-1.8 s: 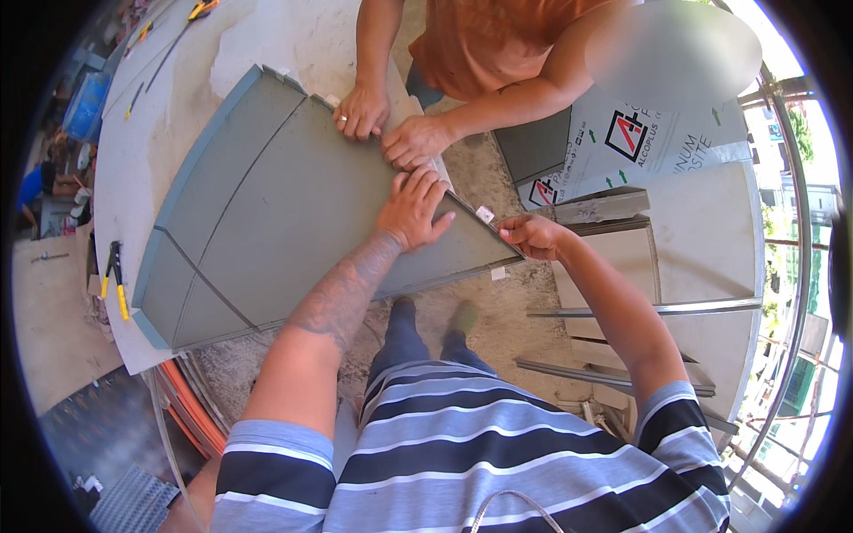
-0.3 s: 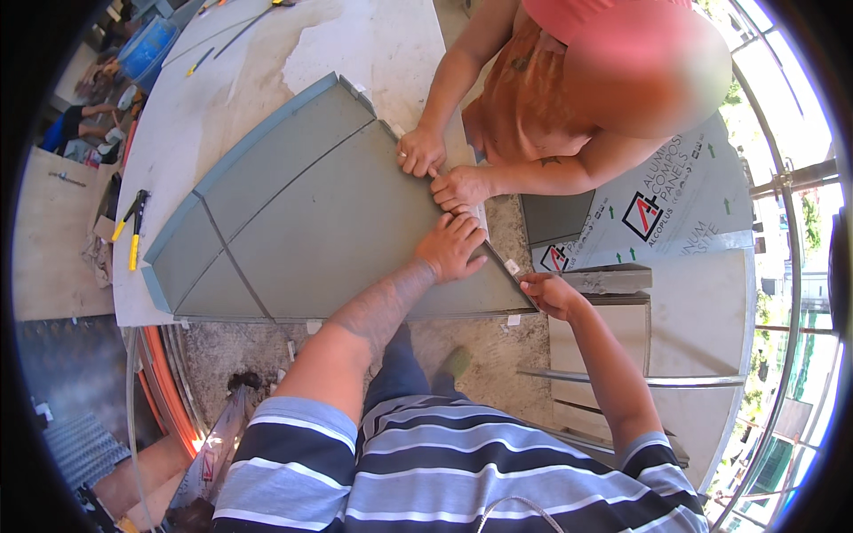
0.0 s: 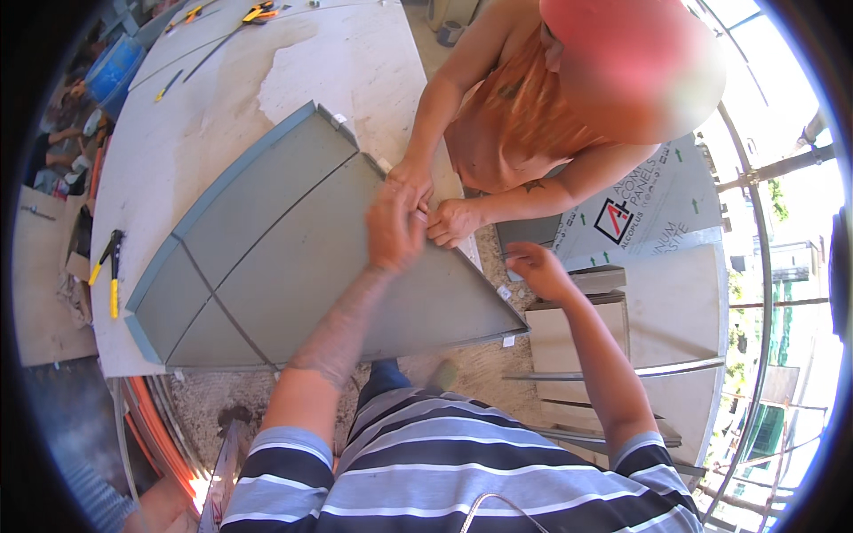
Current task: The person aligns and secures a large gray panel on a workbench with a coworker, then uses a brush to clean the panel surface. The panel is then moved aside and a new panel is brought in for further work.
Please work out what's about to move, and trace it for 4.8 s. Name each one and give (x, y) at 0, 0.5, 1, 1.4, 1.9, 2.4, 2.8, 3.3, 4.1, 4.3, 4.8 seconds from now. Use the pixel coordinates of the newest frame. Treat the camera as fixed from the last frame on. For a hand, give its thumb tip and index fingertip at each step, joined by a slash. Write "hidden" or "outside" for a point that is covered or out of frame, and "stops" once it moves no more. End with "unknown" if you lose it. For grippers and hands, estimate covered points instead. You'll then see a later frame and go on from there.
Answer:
gray folded composite panel: (304, 264) (304, 249) (300, 252) (300, 252) (296, 247) (296, 249) (297, 256) (295, 255) (295, 243) (303, 241) (304, 254)
left hand: (420, 216)/(411, 190) (367, 181)/(376, 156) (370, 180)/(377, 161) (373, 179)/(380, 163) (373, 177)/(379, 161) (356, 163)/(355, 139) (316, 136)/(327, 107) (322, 134)/(329, 116) (309, 131)/(311, 107) (344, 149)/(351, 124) (369, 179)/(378, 162)
right hand: (506, 267)/(508, 252) (441, 296)/(470, 260) (440, 301)/(471, 264) (440, 301)/(469, 265) (439, 299)/(468, 262) (389, 180)/(396, 163) (343, 166)/(369, 128) (344, 169)/(356, 143) (432, 244)/(434, 220) (451, 269)/(459, 243) (426, 240)/(431, 220)

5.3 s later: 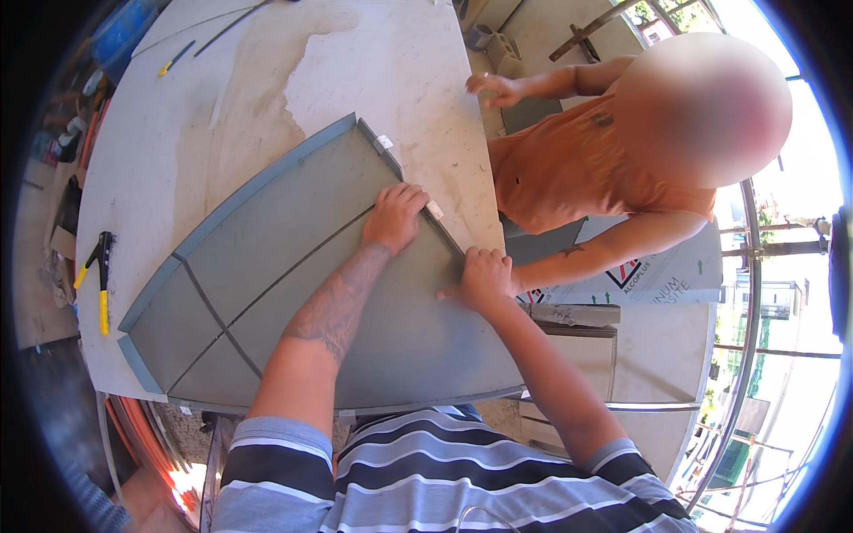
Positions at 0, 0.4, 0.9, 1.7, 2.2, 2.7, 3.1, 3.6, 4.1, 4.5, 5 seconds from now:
gray folded composite panel: (320, 282) (323, 281) (327, 284) (341, 299) (313, 294) (279, 302) stops
left hand: (412, 213)/(424, 198) (414, 212)/(424, 200) (420, 215)/(426, 205) (402, 211)/(413, 201) (397, 215)/(402, 183) (387, 418)/(375, 395) (349, 464)/(331, 455) (302, 444)/(288, 428) (268, 468)/(270, 465) (268, 463)/(260, 455) (196, 461)/(192, 453)
right hand: (441, 292)/(472, 266) (435, 277)/(462, 253) (442, 277)/(465, 256) (474, 297)/(496, 282) (492, 354)/(500, 335) (452, 424)/(449, 416) (416, 447)/(411, 436) (365, 441)/(360, 427) (232, 490)/(224, 475) unknown

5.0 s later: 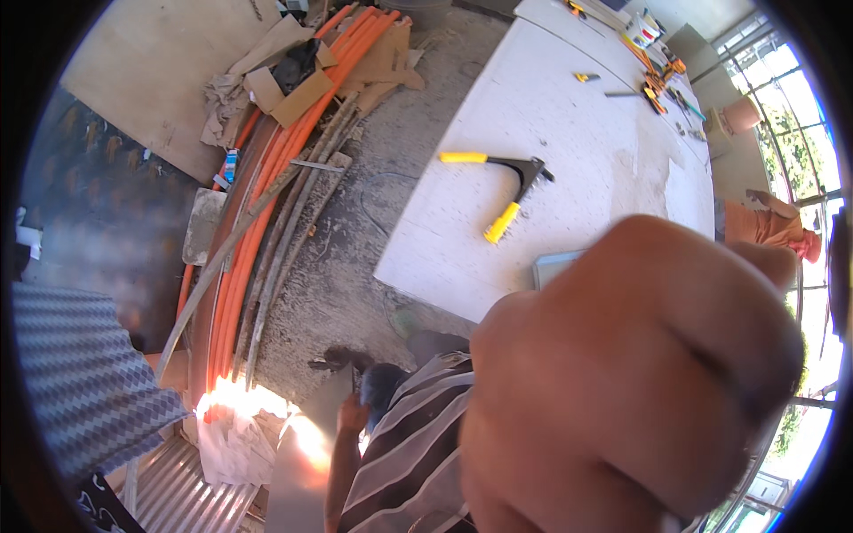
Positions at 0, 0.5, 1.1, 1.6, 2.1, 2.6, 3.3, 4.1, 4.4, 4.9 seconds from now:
yellow-handled rivet gun: (510, 184) (510, 184) (510, 184) (522, 191) (534, 168) (568, 45) (594, 21) stops
yellow-handled paintbrush: hidden hidden hidden hidden (661, 24) (661, 24) (661, 24) (668, 44) (675, 17) outside
left hand: (367, 400)/(358, 388) (287, 357)/(286, 355) (275, 183)/(276, 184) (348, 125)/(350, 122) (398, 70)/(398, 73) (435, 35)/(433, 37) (584, 1)/(588, 6) (673, 40)/(677, 38) (680, 14)/(684, 12) outside/(630, 2)
right hand: (780, 370)/outside (397, 172)/(415, 156) (512, 185)/(549, 215) (529, 166)/(558, 200) (542, 159)/(567, 180) (570, 34)/(589, 47) (579, 35)/(583, 38) (520, 19)/(522, 30) (507, 28)/(510, 39) (499, 31)/(508, 45)

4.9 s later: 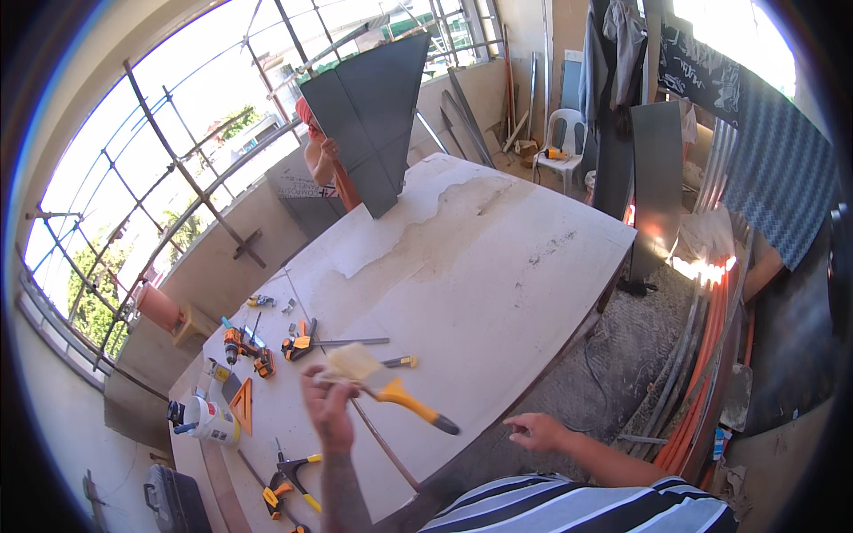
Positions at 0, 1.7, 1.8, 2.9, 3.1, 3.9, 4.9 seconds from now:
yellow-handled paintbrush: (384, 386) hidden hidden (683, 238) (664, 225) (623, 184) (466, 59)
left hand: (339, 382)/(320, 364) (602, 271)/(595, 260) (603, 271)/(595, 261) (599, 285)/(591, 276) (609, 271)/(599, 266) (625, 198)/(608, 206) (520, 214)/(512, 212)
right hand: (512, 440)/(508, 420) (698, 336)/(703, 333) (698, 333)/(703, 330) (672, 249)/(670, 243) (662, 237)/(658, 230) (623, 194)/(618, 194) (464, 55)/(463, 49)

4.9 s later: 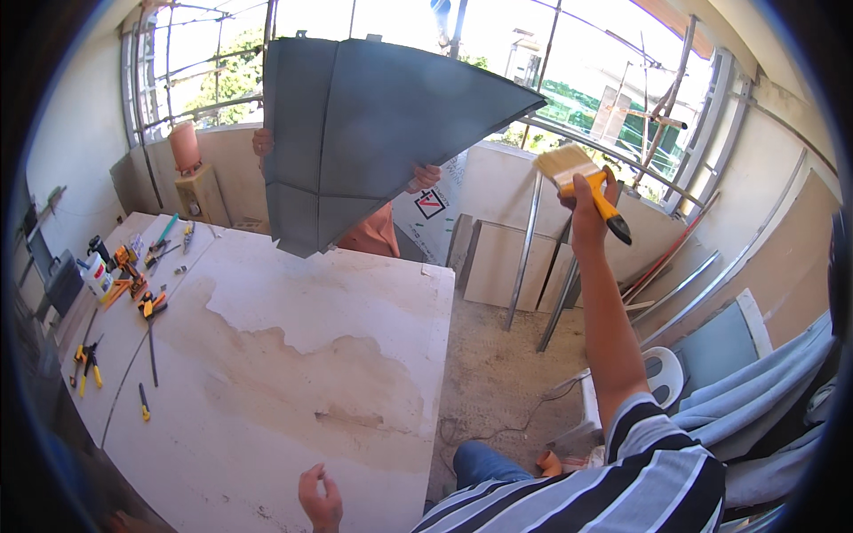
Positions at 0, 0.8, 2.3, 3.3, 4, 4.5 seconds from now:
yellow-handled paintbrush: (586, 189) (511, 142) (395, 131) (526, 110) (330, 101) (310, 163)
left hand: (326, 479)/(320, 469) (365, 401)/(357, 392) (373, 358)/(369, 350) (367, 367)/(363, 359) (304, 419)/(288, 419) (307, 412)/(288, 419)
right hand: (580, 177)/(599, 167) (505, 133)/(524, 132) (401, 139)/(393, 118) (508, 104)/(525, 99) (317, 115)/(321, 92) (312, 165)/(307, 148)

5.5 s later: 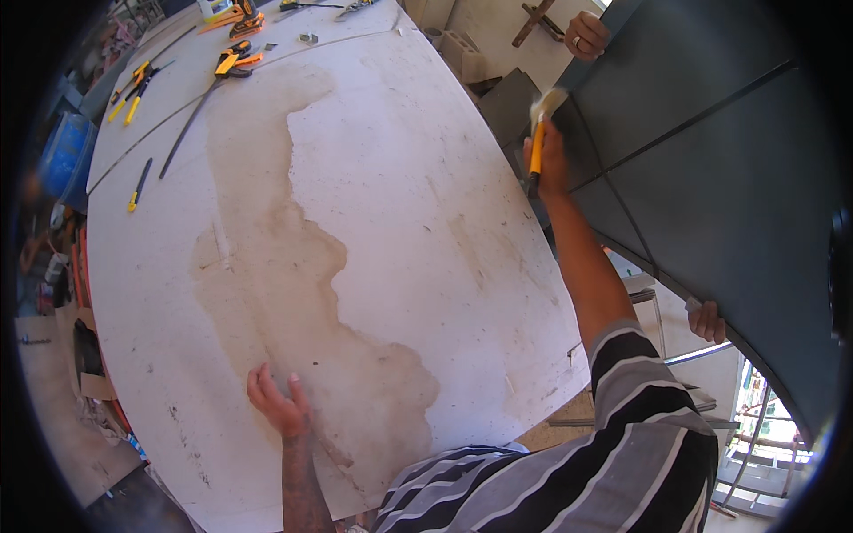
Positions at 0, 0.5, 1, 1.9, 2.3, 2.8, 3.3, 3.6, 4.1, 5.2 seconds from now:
yellow-handled paintbrush: (540, 133) (540, 157) (551, 175) (796, 227) (674, 197) (767, 144) outside outside hidden (642, 278)
right hand: (531, 141)/(549, 119) (537, 167)/(544, 142) (547, 186)/(551, 157) (678, 189)/(701, 165) (622, 213)/(634, 182) (745, 104)/(788, 114) unknown

